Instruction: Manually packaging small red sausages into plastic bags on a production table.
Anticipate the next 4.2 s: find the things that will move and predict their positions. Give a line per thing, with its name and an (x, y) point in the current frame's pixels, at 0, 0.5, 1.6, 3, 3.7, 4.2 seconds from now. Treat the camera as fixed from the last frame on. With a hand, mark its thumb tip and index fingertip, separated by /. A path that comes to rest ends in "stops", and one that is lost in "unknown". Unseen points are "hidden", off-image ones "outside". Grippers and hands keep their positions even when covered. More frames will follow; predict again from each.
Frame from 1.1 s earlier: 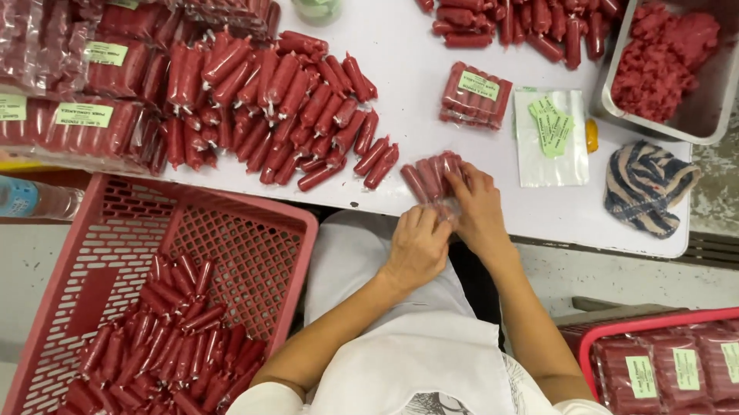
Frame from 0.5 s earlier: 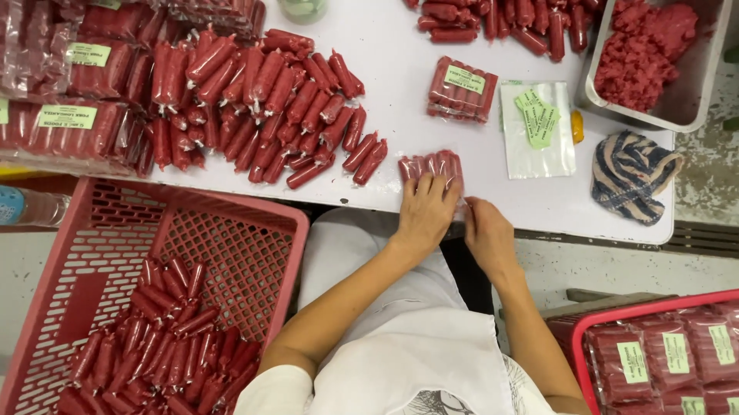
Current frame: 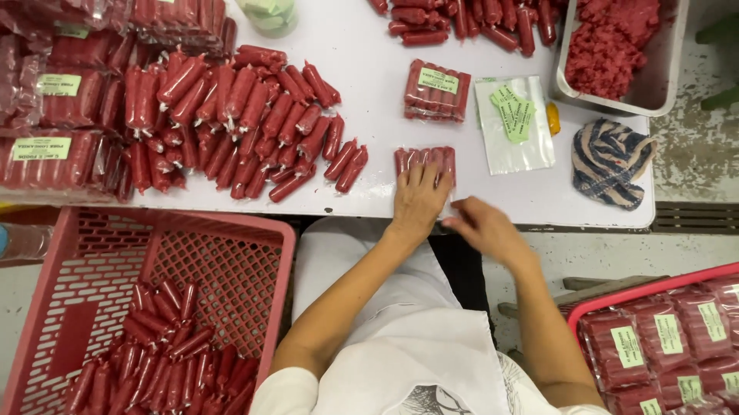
clear plastic bag of red sausages: (425, 173) (422, 176) (429, 187) (454, 195) (429, 198) (425, 186)
green paper label: hidden (522, 115) (457, 202) (448, 196) hidden hidden
left hand: (445, 179)/(446, 178) (418, 217)/(419, 214) (468, 230)/(474, 228) (447, 148)/(443, 151) (415, 196)/(409, 198) (422, 201)/(425, 175)
right hand: (452, 210)/(463, 207) (525, 124)/(540, 109) (462, 215)/(463, 220) (470, 192)/(492, 164) (442, 205)/(447, 203) (427, 192)/(425, 180)

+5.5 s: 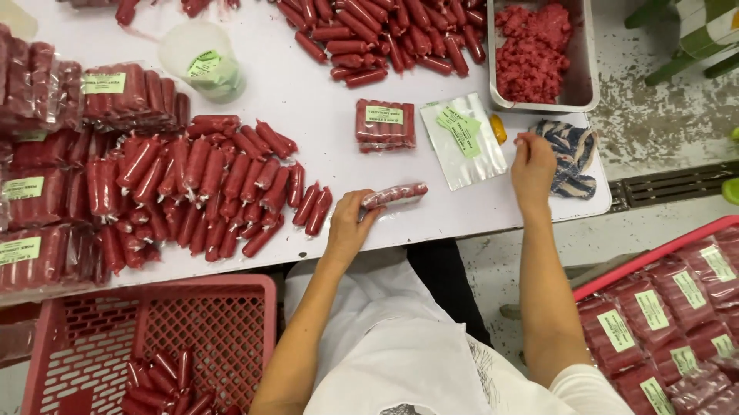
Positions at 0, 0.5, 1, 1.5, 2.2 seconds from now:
small yellow stapler: (498, 128) (464, 149) (378, 204) (388, 189) (430, 176)
right hand: (514, 140)/(513, 136) (467, 152)/(467, 144) (379, 204)/(382, 195) (383, 194)/(388, 182) (430, 176)/(433, 179)

